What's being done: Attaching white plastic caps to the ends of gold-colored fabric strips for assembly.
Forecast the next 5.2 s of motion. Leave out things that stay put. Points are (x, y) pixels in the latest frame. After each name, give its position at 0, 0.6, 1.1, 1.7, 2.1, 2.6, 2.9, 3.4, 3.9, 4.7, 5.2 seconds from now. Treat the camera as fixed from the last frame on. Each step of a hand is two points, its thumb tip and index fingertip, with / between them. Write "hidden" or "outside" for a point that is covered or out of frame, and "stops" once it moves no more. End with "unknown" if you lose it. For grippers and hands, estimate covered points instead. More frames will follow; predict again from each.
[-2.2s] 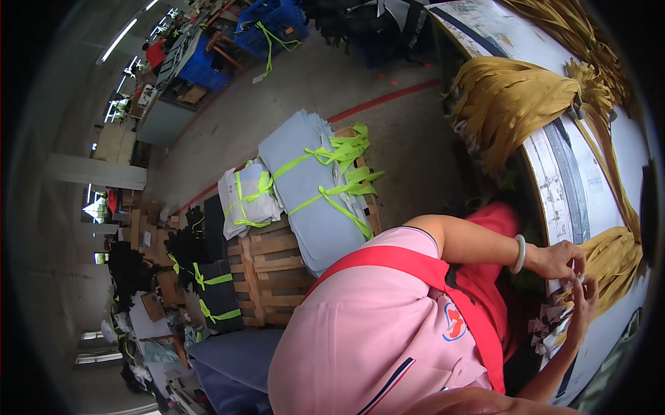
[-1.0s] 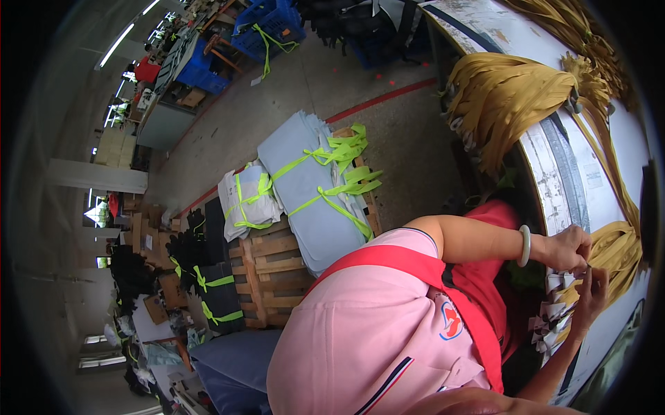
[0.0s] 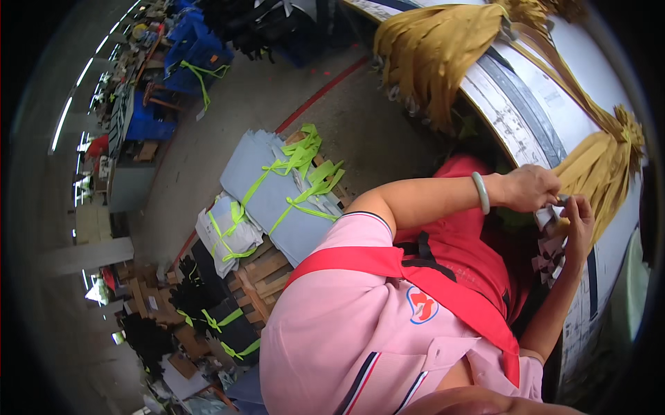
gold fabric strip with white end cap: hidden hidden (574, 204) (585, 196) (588, 191) (588, 183) (586, 179) (580, 182) hidden hidden hidden
left hand: (552, 204)/(547, 196) (533, 212)/(539, 213) (522, 229)/(527, 230) (546, 228)/(557, 216) (553, 215)/(561, 209) (558, 195)/(561, 190) (558, 190)/(564, 181) (548, 205)/(547, 199) (526, 146)/(530, 145) (563, 207)/(564, 203) (558, 187)/(562, 185)
right hand: (571, 198)/(567, 204) (570, 235)/(572, 234) (555, 243)/(559, 242) (562, 230)/(563, 233) (565, 216)/(562, 213) (564, 206)/(564, 208) (568, 196)/(570, 194) (567, 205)/(560, 210) (556, 232)/(559, 228) (561, 214)/(562, 211) (566, 192)/(570, 199)

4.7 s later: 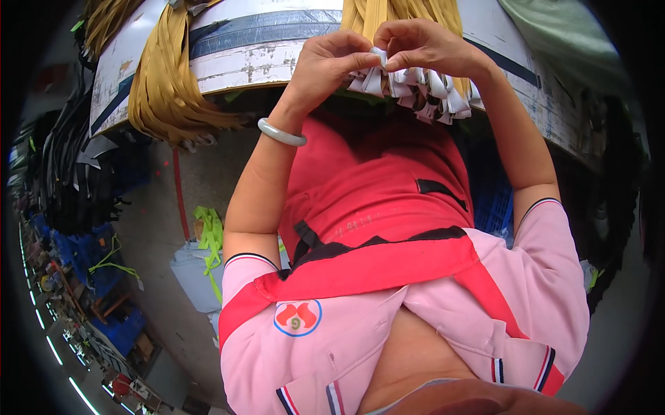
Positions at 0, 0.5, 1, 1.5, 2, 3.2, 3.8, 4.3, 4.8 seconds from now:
gold fabric strip with white end cap: hidden hidden hidden hidden (397, 19) outside (380, 1) outside outside
left hand: (374, 58)/(374, 52) (352, 49)/(352, 44) (364, 65)/(362, 61) (219, 43)/(220, 39) (399, 78)/(404, 65) (382, 49)/(379, 43) (378, 44)/(371, 29) (371, 47)/(369, 45) (383, 60)/(375, 59)
right hand: (383, 64)/(384, 59) (363, 43)/(376, 41) (381, 41)/(382, 51) (434, 42)/(436, 50) (414, 76)/(417, 69) (394, 47)/(396, 48) (387, 32)/(392, 29) (392, 27)/(392, 30) (395, 42)/(399, 48)

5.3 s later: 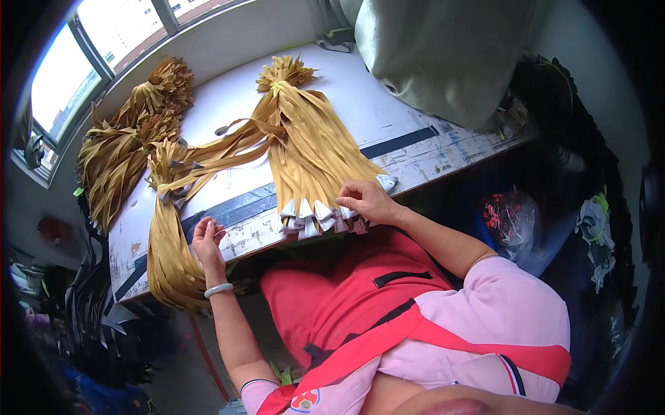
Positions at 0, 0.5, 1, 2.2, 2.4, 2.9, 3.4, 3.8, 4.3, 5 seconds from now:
gold fabric strip with white end cap: hidden hidden hidden (286, 155) (282, 163) (285, 156) (278, 158) stops
left hand: (208, 222)/(208, 218) (271, 205)/(272, 200) (308, 180)/(314, 173) (294, 224)/(300, 220) (279, 230)/(279, 225) (285, 225)/(283, 224) (287, 228)/(286, 224) (276, 212)/(273, 205) (282, 221)/(280, 219) (274, 207)/(267, 192)
right hand: (337, 201)/(342, 202) (336, 190)/(340, 189) (334, 179)/(336, 176) (300, 214)/(293, 209) (290, 234)/(282, 221) (290, 224)/(290, 217) (291, 229)/(293, 221) (277, 203)/(281, 204) (286, 218)/(287, 218) (285, 198)/(284, 196)

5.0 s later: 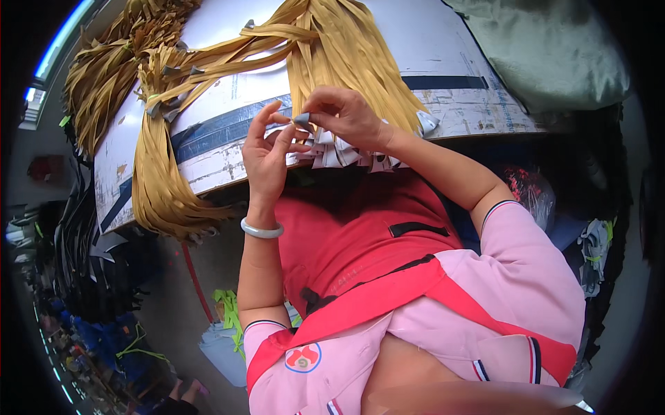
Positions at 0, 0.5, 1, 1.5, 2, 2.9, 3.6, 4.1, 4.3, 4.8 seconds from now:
gold fabric strip with white end cap: (299, 67) (299, 84) hidden hidden hidden hidden hidden hidden hidden hidden
gold fabric strip with white end cap: hidden hidden hidden (321, 69) (322, 62) (320, 64) (310, 50) (312, 55) (308, 57) (321, 67)
pale green satin curtain: (545, 52) (545, 52) (545, 52) (545, 52) (545, 52) (542, 7) hidden outside outside (506, 28)
left hand: (292, 127)/(284, 107) (306, 137)/(303, 141) (261, 144)/(262, 137) (334, 152)/(343, 139) (328, 145)/(328, 134) (321, 137)/(319, 137) (311, 123)/(308, 124) (314, 128)/(312, 129) (315, 131)/(313, 133) (328, 139)/(327, 137)
right hand: (307, 117)/(306, 114) (323, 110)/(334, 118) (349, 124)/(363, 120) (357, 135)/(361, 131) (343, 147)/(344, 142) (537, 41)/(577, 55) outside (467, 7)/(466, 12) (476, 27)/(481, 33) (471, 57)/(486, 50)

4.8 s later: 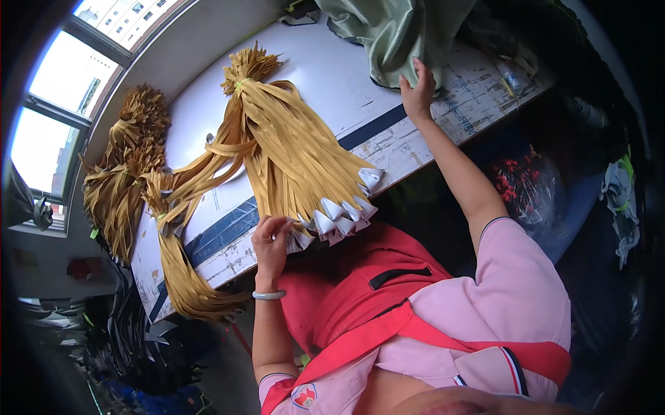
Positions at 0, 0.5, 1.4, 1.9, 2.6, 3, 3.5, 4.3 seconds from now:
gold fabric strip with white end cap: (262, 166) (251, 174) (243, 168) (235, 175) (246, 188) hidden hidden hidden
pale green satin curtain: (400, 31) (349, 81) stops
left hand: (290, 224)/(288, 222) (286, 216)/(284, 212) (266, 214)/(261, 207) (258, 209)/(249, 207) (274, 219)/(269, 223) (191, 236)/(185, 231) (272, 223)/(272, 216) (269, 217)/(269, 213)
right hand: (400, 76)/(409, 59) (286, 210)/(284, 207) (260, 210)/(265, 209) (260, 214)/(265, 207) (268, 210)/(279, 212) (302, 170)/(313, 175) (305, 192)/(311, 187) (267, 210)/(266, 205)

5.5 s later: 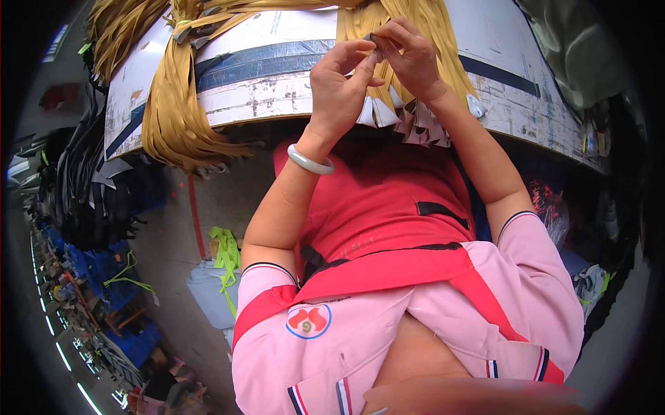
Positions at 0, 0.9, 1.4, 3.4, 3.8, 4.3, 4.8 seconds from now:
gold fabric strip with white end cap: hidden hidden (370, 55) (359, 58) (323, 47) (282, 38) (282, 38)
gold fabric strip with white end cap: hidden hidden hidden hidden hidden (385, 53) (378, 41)
left hand: (370, 56)/(368, 45) (230, 26)/(221, 18) (376, 118)/(382, 114) (363, 116)/(358, 113) (192, 74)/(186, 69) (364, 122)/(374, 111) (367, 92)/(363, 87)
right hand: (375, 42)/(379, 39) (417, 54)/(419, 65) (400, 84)/(402, 85) (371, 85)/(373, 98) (414, 64)/(419, 76) (393, 90)/(399, 91) (378, 82)/(373, 78)

